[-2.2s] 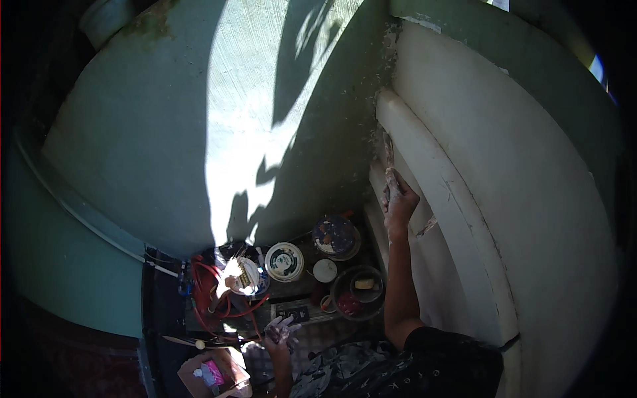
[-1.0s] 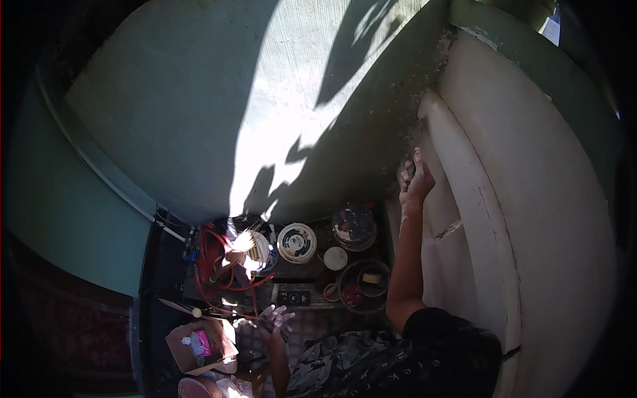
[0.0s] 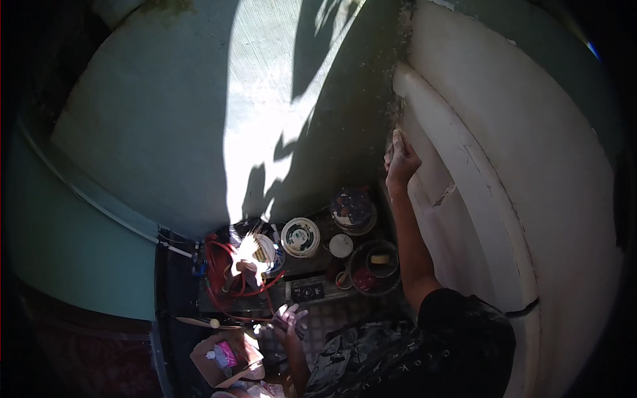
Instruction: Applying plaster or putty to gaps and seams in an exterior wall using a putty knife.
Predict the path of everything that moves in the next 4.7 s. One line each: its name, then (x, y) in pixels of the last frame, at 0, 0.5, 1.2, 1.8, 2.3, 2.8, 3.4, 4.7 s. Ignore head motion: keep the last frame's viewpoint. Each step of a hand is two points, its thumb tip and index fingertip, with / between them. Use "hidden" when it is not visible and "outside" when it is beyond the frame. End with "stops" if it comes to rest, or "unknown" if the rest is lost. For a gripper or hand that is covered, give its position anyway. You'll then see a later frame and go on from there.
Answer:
narrow putty knife with yellow-black handle: (397, 132) (402, 258) (436, 361) outside (467, 365) (477, 370) (478, 394) outside
plaster-stained scraper with dark handle: (284, 323) (325, 296) (428, 326) (429, 329) (431, 314) (431, 319) (430, 325) (428, 325)
left hand: (292, 315)/(283, 305) (340, 295)/(339, 288) (430, 338)/(425, 329) (422, 335)/(429, 334) (420, 318)/(430, 320) (424, 321)/(434, 323) (424, 331)/(431, 332) (421, 332)/(431, 332)
right hand: (396, 136)/(392, 134) (388, 268)/(395, 265) (427, 357)/(435, 357) outside (466, 358)/(471, 374) (474, 370)/(475, 379) (479, 395)/outside outside

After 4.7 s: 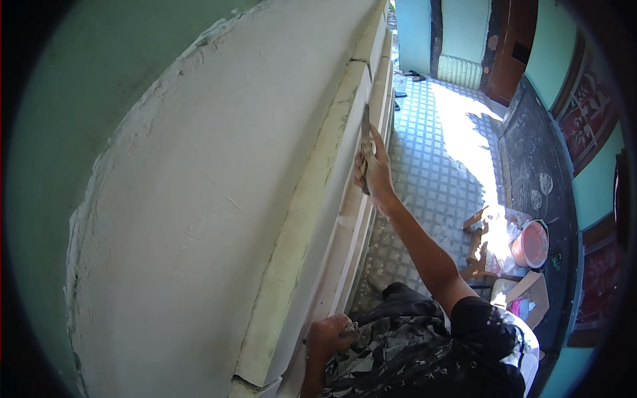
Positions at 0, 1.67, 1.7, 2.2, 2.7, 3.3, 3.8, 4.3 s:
narrow putty knife with yellow-black handle: (365, 146) (348, 214) (350, 211) (316, 280) (307, 310) (318, 324) (389, 189) (410, 202)
plaster-stained scraper with dark handle: (343, 333) (350, 322) (357, 320) (393, 315) (347, 313) (347, 288) (346, 266) (365, 261)
left hand: (353, 331)/(345, 323) (356, 323)/(348, 319) (360, 321)/(352, 318) (395, 309)/(391, 312) (357, 308)/(342, 309) (349, 291)/(335, 282) (352, 267)/(354, 259) (368, 251)/(373, 248)
right hand: (364, 147)/(368, 126) (355, 200)/(348, 194) (355, 203)/(348, 197) (327, 274)/(314, 272) (316, 305)/(306, 303) (329, 315)/(316, 308) (391, 189)/(380, 198) (410, 209)/(408, 198)

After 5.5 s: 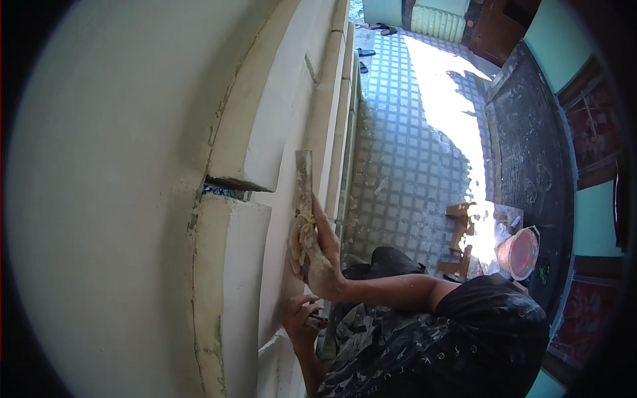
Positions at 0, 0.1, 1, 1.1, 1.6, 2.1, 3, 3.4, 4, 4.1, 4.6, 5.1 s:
narrow putty knife with yellow-black handle: (305, 215) (300, 205) (303, 179) (302, 181) (303, 180) (308, 147) (320, 87) (331, 33) (324, 38) (323, 39) (328, 25) (329, 24)
plaster-stained scraper with dark handle: (315, 320) (317, 324) hidden hidden hidden (322, 261) (325, 256) (326, 255) (334, 271) (332, 274) (312, 259) (306, 263)
left hand: (320, 309)/(317, 306) (325, 312)/(321, 310) (326, 238)/(307, 219) (322, 224)/(290, 204) (332, 246)/(322, 237) (327, 250)/(324, 245) (327, 246)/(325, 242) (331, 243)/(325, 242) (330, 264)/(323, 257) (327, 261)/(321, 257) (303, 250)/(306, 240) (305, 252)/(304, 248)
right hand: (306, 230)/(310, 192) (300, 222)/(301, 182) (300, 189)/(301, 154) (298, 192)/(301, 158) (297, 186)/(304, 148) (306, 152)/(307, 122) (319, 87)/(315, 71) (327, 28)/(324, 15) (321, 29)/(318, 22) (320, 29)/(313, 23) (327, 18)/(318, 13) (324, 17)/(318, 12)

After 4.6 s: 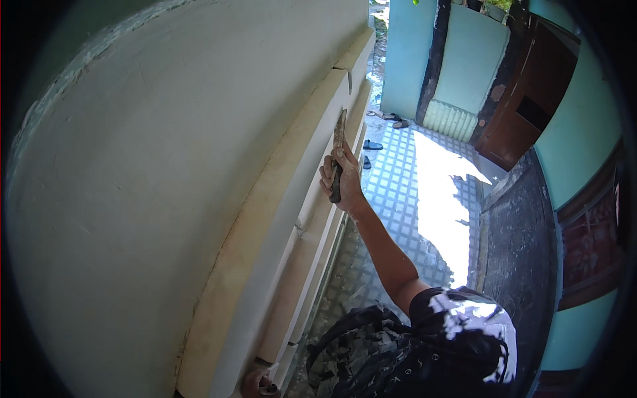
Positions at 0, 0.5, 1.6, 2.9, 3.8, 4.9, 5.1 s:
narrow putty knife with yellow-black handle: (337, 154) (339, 153) (344, 154) (345, 152) (313, 234) (316, 266) (321, 231)
plaster-stained scraper with dark handle: (267, 387) (261, 387) (257, 390) (253, 395) (253, 391) (270, 397) (265, 382)
left hand: (260, 378)/(264, 370) (262, 378)/(262, 375) (259, 381)/(258, 379) (254, 383)/(254, 381) (268, 378)/(266, 378) (290, 387)/(288, 382) (285, 370)/(273, 358)
right hand: (338, 147)/(331, 134) (336, 144)/(331, 132) (340, 146)/(333, 135) (344, 141)/(336, 132) (310, 232)/(312, 200) (299, 280)/(314, 246) (307, 241)/(324, 205)

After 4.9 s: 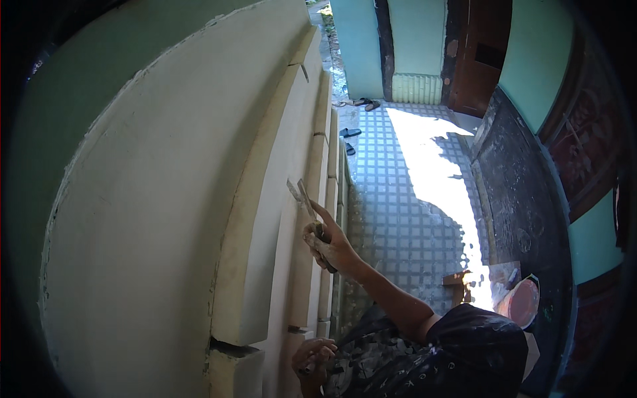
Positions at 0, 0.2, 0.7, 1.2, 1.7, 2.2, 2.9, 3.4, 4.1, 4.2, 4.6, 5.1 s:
narrow putty knife with yellow-black handle: (316, 223) (311, 192) (321, 146) (309, 133) (314, 111) (315, 137) (406, 267) (398, 222) (320, 124) (316, 124) (318, 113) (315, 116)
plaster-stained scraper with dark handle: (310, 365) (301, 349) (316, 316) (312, 317) (319, 314) (327, 308) (328, 312) (333, 278) (325, 255) (323, 257) (343, 229) (342, 188)
left hand: (326, 350)/(322, 344) (316, 332)/(302, 322) (322, 302)/(319, 294) (312, 307)/(313, 295) (316, 303)/(318, 294) (325, 293)/(324, 288) (343, 301)/(339, 291) (344, 260)/(339, 253) (321, 244)/(318, 240) (321, 247)/(318, 245) (343, 223)/(336, 215) (343, 182)/(340, 174)
right hand: (305, 237)/(310, 207) (301, 201)/(309, 172) (311, 150)/(317, 132) (299, 134)/(303, 120) (302, 114)/(303, 103) (304, 143)/(305, 124) (401, 270)/(395, 263) (394, 232)/(391, 214) (317, 128)/(320, 112) (311, 131)/(315, 113) (314, 118)/(319, 103) (308, 123)/(315, 103)

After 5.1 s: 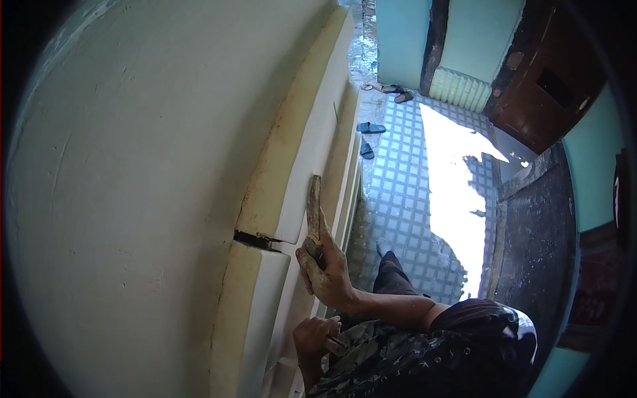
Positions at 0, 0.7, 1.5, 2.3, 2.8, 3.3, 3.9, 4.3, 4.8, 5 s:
narrow putty knife with yellow-black handle: (314, 241) (310, 231) (338, 163) (327, 190) (346, 126) (345, 105) (365, 65) (387, 114) (380, 31) (362, 18)
plaster-stained scraper with dark handle: (333, 343) (333, 316) (329, 305) (324, 304) (322, 308) (315, 315) (322, 316) (327, 308) (337, 297) (336, 297)
left hand: (338, 327)/(335, 321) (333, 305)/(328, 298) (327, 291)/(325, 285) (326, 291)/(325, 286) (324, 292)/(321, 289) (318, 302)/(315, 300) (323, 302)/(321, 300) (326, 295)/(324, 291) (328, 290)/(325, 286) (329, 287)/(326, 283)
right hand: (300, 253)/(319, 208) (297, 241)/(299, 207) (323, 172)/(336, 128) (329, 185)/(328, 155) (352, 118)/(342, 102) (347, 95)/(342, 82) (363, 52)/(353, 48) (384, 122)/(378, 100) (367, 44)/(357, 32) (365, 22)/(359, 14)

